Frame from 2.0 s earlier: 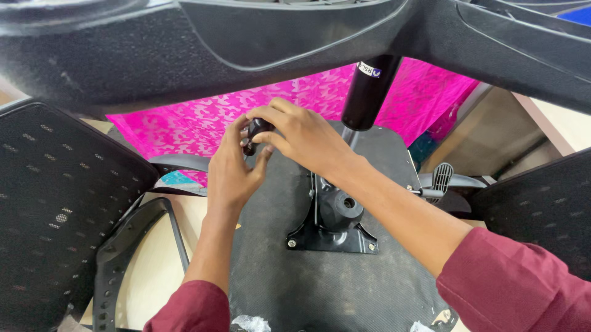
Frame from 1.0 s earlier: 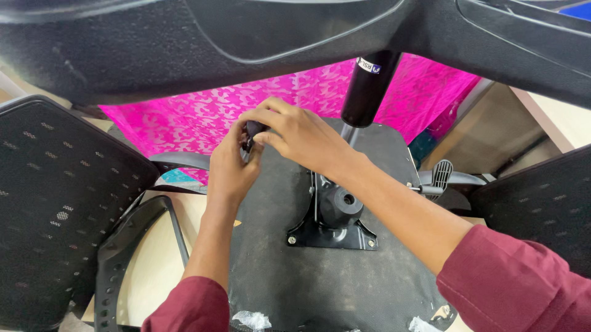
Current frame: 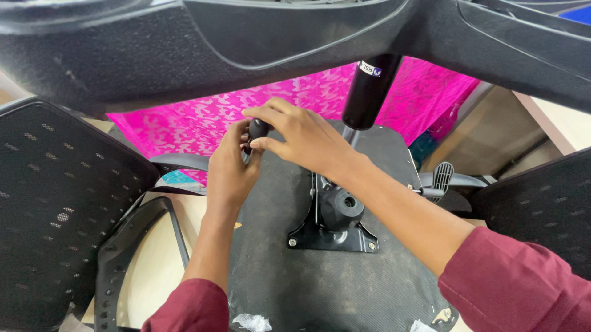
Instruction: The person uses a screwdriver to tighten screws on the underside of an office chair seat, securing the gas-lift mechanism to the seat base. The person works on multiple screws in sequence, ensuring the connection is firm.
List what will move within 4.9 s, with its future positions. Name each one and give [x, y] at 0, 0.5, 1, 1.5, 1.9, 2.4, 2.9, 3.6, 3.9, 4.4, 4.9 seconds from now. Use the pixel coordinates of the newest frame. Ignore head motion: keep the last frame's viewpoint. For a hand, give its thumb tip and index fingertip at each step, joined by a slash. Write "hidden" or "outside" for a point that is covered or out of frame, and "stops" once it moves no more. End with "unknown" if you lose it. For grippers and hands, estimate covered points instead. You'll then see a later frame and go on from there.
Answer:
right hand: [253, 147]/[248, 114] [260, 138]/[248, 114] [260, 142]/[265, 118] [258, 142]/[246, 115] [259, 140]/[247, 117] [255, 143]/[260, 121] [262, 144]/[260, 110] [259, 142]/[254, 117] [253, 135]/[268, 121] [254, 145]/[249, 117] [256, 142]/[251, 116]

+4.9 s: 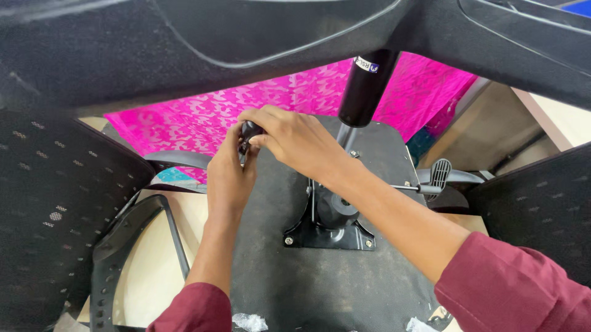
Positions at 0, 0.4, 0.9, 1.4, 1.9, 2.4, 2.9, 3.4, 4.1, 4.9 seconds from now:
black-handled screwdriver: [248, 135] [256, 132] [250, 134] [249, 135] [249, 137] [246, 134] [247, 132] [272, 139] [364, 234] [356, 260]
left hand: [258, 142]/[242, 119] [267, 142]/[245, 120] [261, 141]/[239, 120] [259, 143]/[240, 118] [260, 147]/[241, 123] [255, 140]/[240, 119] [259, 143]/[237, 117] [270, 150]/[259, 135] [345, 246]/[341, 226] [344, 270]/[343, 249]
right hand: [250, 142]/[245, 115] [250, 139]/[267, 125] [244, 140]/[251, 119] [247, 136]/[246, 114] [250, 144]/[243, 121] [244, 138]/[239, 117] [236, 135]/[247, 117] [273, 133]/[284, 123] [384, 222]/[378, 219] [357, 270]/[357, 252]

